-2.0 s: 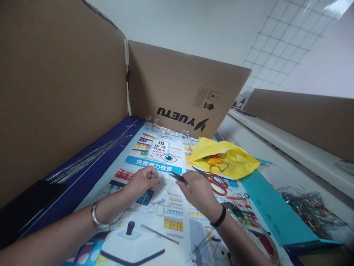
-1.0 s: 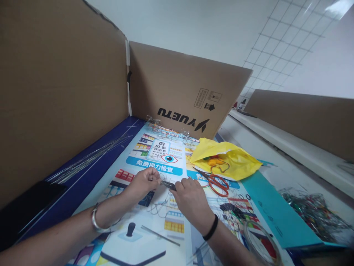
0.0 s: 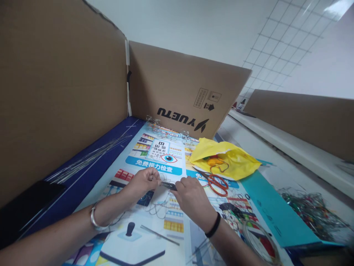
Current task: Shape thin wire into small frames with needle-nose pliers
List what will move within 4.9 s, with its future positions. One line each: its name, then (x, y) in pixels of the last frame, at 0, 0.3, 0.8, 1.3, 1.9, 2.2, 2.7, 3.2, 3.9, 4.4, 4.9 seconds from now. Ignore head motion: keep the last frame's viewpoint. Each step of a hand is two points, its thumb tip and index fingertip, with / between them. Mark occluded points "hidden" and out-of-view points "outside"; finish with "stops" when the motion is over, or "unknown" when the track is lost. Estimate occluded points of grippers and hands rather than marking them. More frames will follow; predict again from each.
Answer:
needle-nose pliers: (173, 186) (172, 186) (172, 186) (173, 184) (179, 182) (177, 184) (178, 184) (178, 188) (176, 189) stops
left hand: (162, 182)/(158, 181) (162, 182)/(158, 181) (162, 181)/(158, 180) (162, 178)/(158, 177) (161, 178)/(154, 177) (162, 180)/(154, 179) (161, 181)/(155, 180) (164, 179)/(156, 180) (164, 184)/(154, 181) (164, 190)/(160, 180) (163, 190)/(162, 179)
right hand: (173, 192)/(177, 191) (173, 191)/(177, 191) (173, 192)/(177, 191) (174, 189)/(178, 189) (179, 186)/(184, 188) (177, 189)/(182, 190) (178, 189)/(183, 189) (179, 193)/(185, 194) (176, 193)/(183, 194) stops

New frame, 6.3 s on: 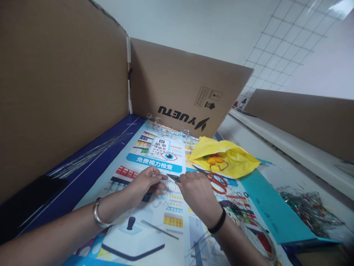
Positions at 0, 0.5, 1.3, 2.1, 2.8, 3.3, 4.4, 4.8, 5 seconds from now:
needle-nose pliers: (176, 179) (176, 179) (176, 180) (175, 182) (173, 183) (173, 183) stops
small thin wire frame: (166, 177) (166, 176) (166, 177) (165, 179) (163, 179) stops
right hand: (177, 184)/(183, 185) (178, 184)/(183, 185) (177, 185)/(182, 186) (175, 187)/(180, 188) (173, 188)/(178, 189) (172, 188)/(178, 189) (173, 190)/(177, 190) stops

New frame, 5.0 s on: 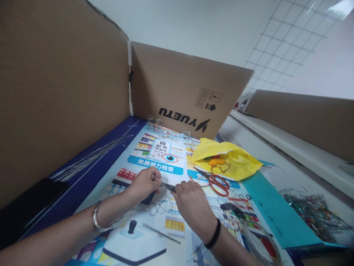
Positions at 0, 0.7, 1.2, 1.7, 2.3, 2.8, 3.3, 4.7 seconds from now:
needle-nose pliers: (172, 188) (173, 187) (173, 187) (173, 187) (173, 188) (173, 188) (172, 188) (179, 182)
small thin wire frame: (161, 183) (162, 182) (162, 182) (161, 182) (162, 183) (162, 183) (161, 182) (159, 174)
left hand: (163, 181)/(159, 179) (163, 180)/(160, 176) (162, 179)/(160, 177) (162, 180)/(160, 178) (162, 181)/(160, 179) (161, 183)/(160, 180) (164, 182)/(161, 179) (157, 176)/(159, 175)

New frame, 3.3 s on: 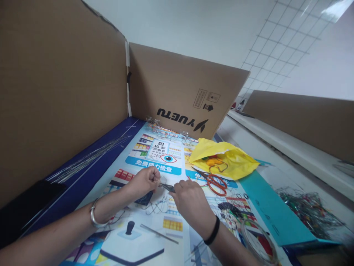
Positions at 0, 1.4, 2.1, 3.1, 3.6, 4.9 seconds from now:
needle-nose pliers: (170, 188) (177, 182) (202, 190) (216, 194) (210, 195) (213, 195)
small thin wire frame: (159, 183) (157, 175) (156, 174) (151, 170) (152, 169) (146, 161)
left hand: (161, 182)/(158, 180) (155, 176)/(157, 175) (156, 174)/(153, 179) (153, 171)/(150, 173) (153, 171)/(150, 174) (143, 166)/(141, 172)
right hand: (172, 194)/(176, 194) (177, 186)/(181, 187) (202, 193)/(206, 192) (219, 200)/(221, 195) (212, 200)/(215, 193) (211, 197)/(213, 199)

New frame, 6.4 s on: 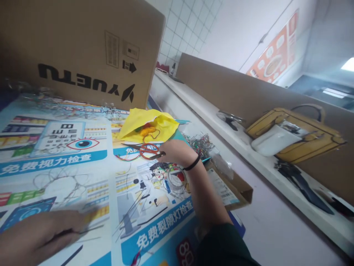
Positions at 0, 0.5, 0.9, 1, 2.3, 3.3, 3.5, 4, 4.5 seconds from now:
needle-nose pliers: (159, 155) (154, 181) (152, 190) (151, 191) (153, 190) (94, 185) (92, 182) (88, 181) (88, 181)
small thin wire frame: hidden hidden hidden hidden hidden (67, 190) (67, 187) (70, 195) (69, 198)
right hand: (160, 159)/(163, 155) (158, 184)/(160, 179) (157, 193)/(159, 187) (156, 192)/(157, 188) (154, 196)/(159, 192) (93, 191)/(97, 194) (94, 189)/(100, 192) (81, 194)/(85, 196) (75, 195)/(83, 194)

